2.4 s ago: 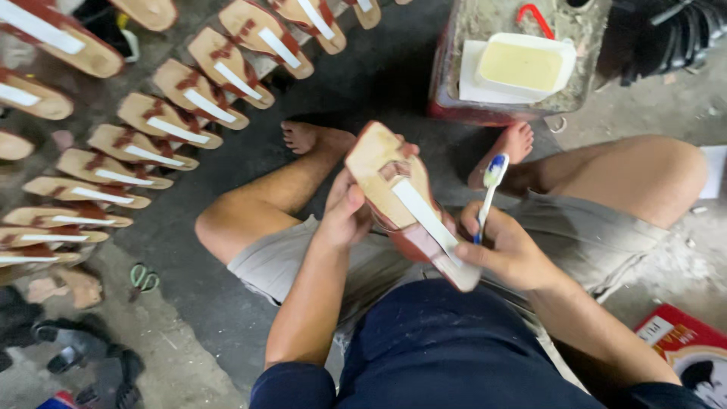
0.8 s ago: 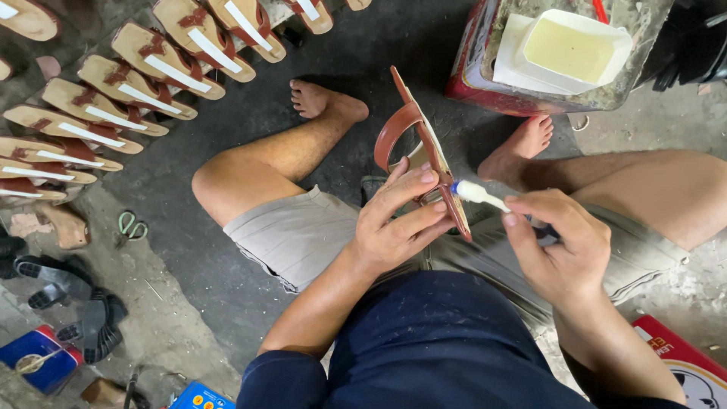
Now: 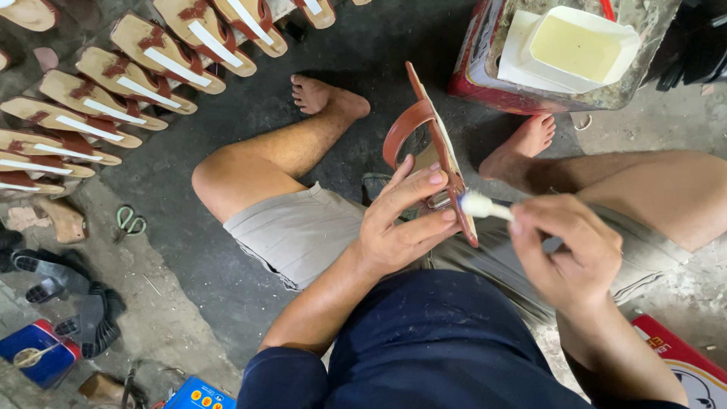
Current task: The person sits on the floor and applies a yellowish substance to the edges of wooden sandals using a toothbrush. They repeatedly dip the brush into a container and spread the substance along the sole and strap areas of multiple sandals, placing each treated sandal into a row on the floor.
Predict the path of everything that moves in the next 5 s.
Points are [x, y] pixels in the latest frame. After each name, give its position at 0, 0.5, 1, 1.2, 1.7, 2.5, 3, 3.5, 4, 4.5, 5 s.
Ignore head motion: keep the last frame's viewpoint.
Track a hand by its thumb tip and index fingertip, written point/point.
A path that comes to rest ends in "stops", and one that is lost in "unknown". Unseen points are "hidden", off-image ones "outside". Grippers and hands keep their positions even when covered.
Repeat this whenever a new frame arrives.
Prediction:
white and blue toothbrush: [511, 215] [504, 228] [505, 228] [515, 226] [511, 233] [599, 52] [538, 185] [528, 197] [526, 207] [522, 242] [517, 182]
tan sandal with brown straps: [440, 155] [450, 166] [470, 210] [472, 217] [469, 213] [444, 221] [466, 216] [473, 227] [476, 226] [475, 229] [450, 246]
left hand: [461, 229]/[450, 214] [466, 238]/[450, 212] [467, 268]/[447, 194] [462, 275]/[445, 195] [466, 272]/[447, 183] [434, 260]/[436, 149] [458, 269]/[457, 174] [465, 282]/[467, 185] [466, 277]/[464, 174] [457, 281]/[461, 175] [417, 273]/[455, 174]
right hand: [516, 215]/[527, 212] [501, 229]/[509, 222] [505, 226]/[514, 218] [515, 226]/[525, 218] [509, 231]/[524, 223] [612, 60]/[607, 56] [534, 188]/[537, 169] [529, 194]/[538, 187] [525, 204]/[536, 197] [522, 233]/[528, 224] [517, 187]/[520, 184]

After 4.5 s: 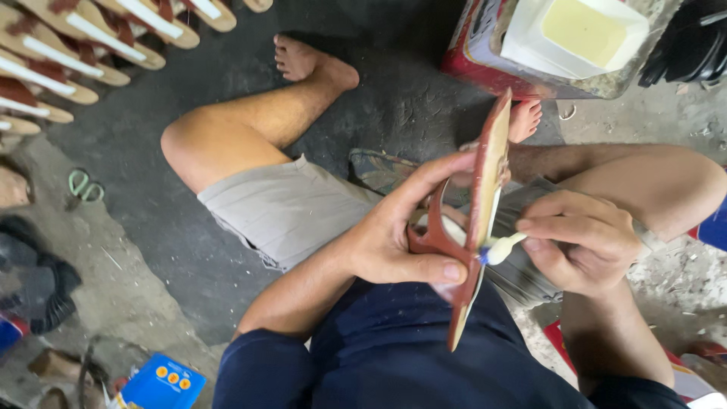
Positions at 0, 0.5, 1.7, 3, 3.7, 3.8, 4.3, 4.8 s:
white and blue toothbrush: [523, 235] [521, 173] [533, 189] [522, 228] [520, 225] [526, 239] [582, 210] [605, 55]
tan sandal with brown straps: [479, 222] [450, 238] [445, 181] [434, 170] [432, 167] [430, 162] [482, 158] [443, 148]
left hand: [457, 276]/[467, 163] [417, 266]/[457, 161] [437, 196]/[413, 100] [442, 199]/[384, 99] [433, 187]/[377, 95] [429, 177]/[374, 86] [424, 141]/[406, 96] [457, 183]/[414, 108]
right hand: [523, 226]/[531, 217] [520, 178]/[524, 175] [533, 194]/[530, 177] [531, 230]/[531, 216] [525, 225]/[532, 216] [531, 238]/[540, 227] [524, 189]/[547, 187] [617, 75]/[620, 63]

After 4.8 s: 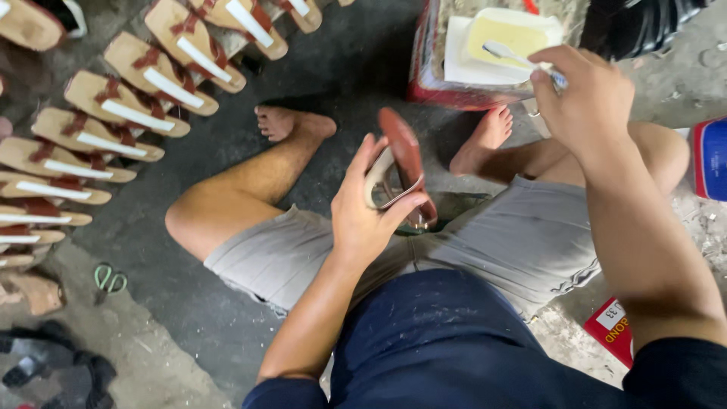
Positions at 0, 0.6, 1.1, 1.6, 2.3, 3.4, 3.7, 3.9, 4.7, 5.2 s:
white and blue toothbrush: [527, 64] [537, 121] [462, 205] [466, 222] [475, 156] [464, 198] [468, 205] [471, 201] [454, 212] [443, 250]
tan sandal with brown straps: [403, 168] [396, 171] [416, 173] [413, 175] [419, 217] [404, 215] [400, 209] [399, 210] [390, 185] [374, 175]
left hand: [422, 196]/[370, 139] [396, 191]/[383, 179] [415, 198]/[410, 208] [412, 198]/[400, 186] [408, 224]/[413, 164] [391, 197]/[395, 143] [389, 194]/[387, 135] [389, 192]/[383, 137] [377, 188]/[364, 131] [363, 180]/[351, 130]
right hand: [543, 77]/[541, 67] [543, 135]/[542, 117] [463, 209]/[465, 196] [467, 224]/[468, 215] [477, 159]/[477, 149] [462, 192]/[470, 186] [471, 202]/[474, 197] [473, 199]/[478, 192] [451, 210]/[456, 203] [441, 248]/[444, 238]

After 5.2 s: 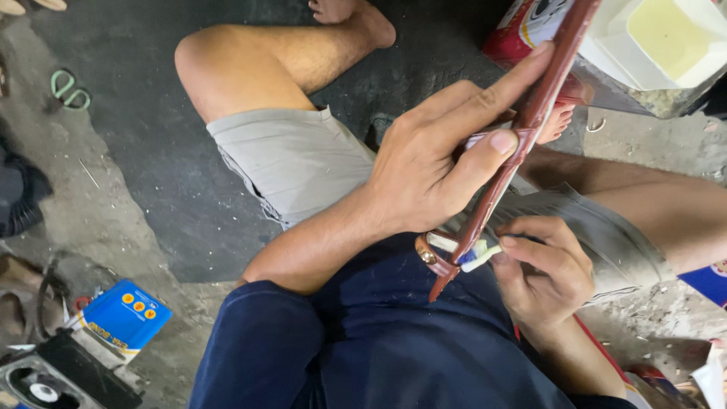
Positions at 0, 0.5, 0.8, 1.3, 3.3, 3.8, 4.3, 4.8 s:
white and blue toothbrush: [500, 248] [494, 254] [508, 235] [542, 188] hidden outside [672, 153] outside
tan sandal with brown straps: [517, 142] [507, 139] [506, 139] [502, 177] hidden hidden hidden hidden
tan sandal with brown straps: hidden hidden hidden hidden hidden outside [526, 151] [516, 174]
left hand: [499, 142]/[521, 69] [493, 127]/[512, 53] [493, 128]/[511, 59] [500, 136]/[530, 82] [449, 55]/[427, 19] [432, 53]/outside [507, 182]/[502, 61] [511, 214]/[512, 137]
right hand: [496, 244]/[511, 237] [495, 248]/[505, 245] [505, 236]/[515, 231] [545, 189]/[557, 183] unknown

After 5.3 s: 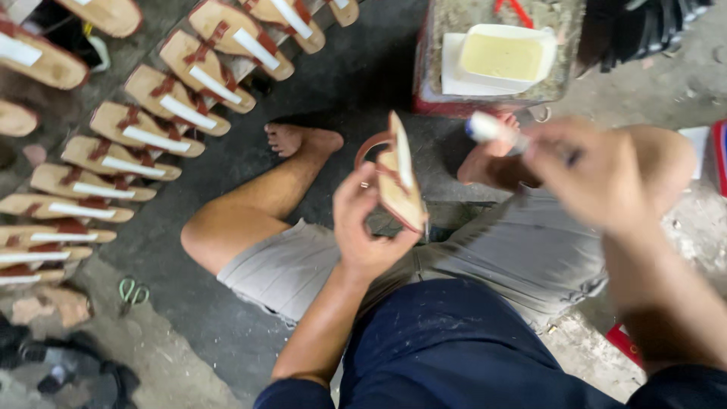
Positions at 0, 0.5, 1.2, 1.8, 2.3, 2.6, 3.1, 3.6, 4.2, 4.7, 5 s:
white and blue toothbrush: [525, 143] [465, 197] [466, 206] [470, 212] [465, 214] [469, 224] [476, 195] [471, 207] [473, 235] [456, 205] [485, 127]
tan sandal with brown straps: [400, 174] [400, 166] [415, 178] [432, 211] [427, 221] [426, 217] [430, 252] [431, 246] [422, 233] [408, 248] [405, 265]
left hand: [422, 219]/[372, 187] [429, 218]/[408, 213] [438, 233]/[410, 224] [443, 258]/[409, 208] [440, 271]/[395, 192] [434, 271]/[396, 176] [418, 302]/[421, 196] [427, 290]/[414, 188] [419, 275]/[400, 174] [379, 278]/[386, 174] [367, 273]/[400, 182]
right hand: [530, 152]/[527, 134] [473, 200]/[474, 190] [471, 213]/[471, 203] [472, 214]/[477, 206] [470, 212]/[473, 205] [470, 223]/[475, 216] [481, 198]/[484, 188] [471, 207]/[478, 201] [477, 228]/[478, 225] [462, 200]/[461, 197] [500, 135]/[496, 129]

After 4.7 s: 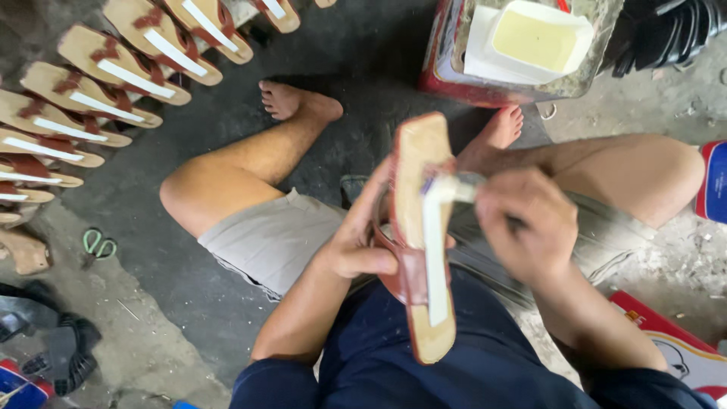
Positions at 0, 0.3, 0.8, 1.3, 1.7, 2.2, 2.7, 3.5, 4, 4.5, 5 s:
white and blue toothbrush: [477, 197] [515, 116] [586, 43] [478, 214] [484, 235] [489, 209] [493, 230] [535, 260] [566, 177] [568, 51] [499, 204]
tan sandal with brown straps: [423, 236] [415, 253] [420, 211] [428, 205] [419, 201] [439, 221] [406, 187] [405, 171] [455, 169] [413, 173] [424, 170]
left hand: [391, 266]/[405, 154] [378, 259]/[417, 165] [400, 219]/[391, 145] [419, 219]/[390, 133] [416, 222]/[381, 131] [436, 246]/[403, 150] [416, 214]/[356, 136] [388, 180]/[349, 120] [448, 199]/[425, 138] [432, 200]/[386, 141] [420, 198]/[412, 203]
right hand: [483, 192]/[485, 189] [530, 127]/[527, 120] [604, 64]/[596, 55] [489, 217]/[484, 205] [493, 232]/[491, 225] [497, 210]/[498, 203] [509, 233]/[504, 221] [514, 261]/[530, 239] [498, 185]/[515, 180] [580, 60]/[571, 52] [507, 210]/[497, 191]

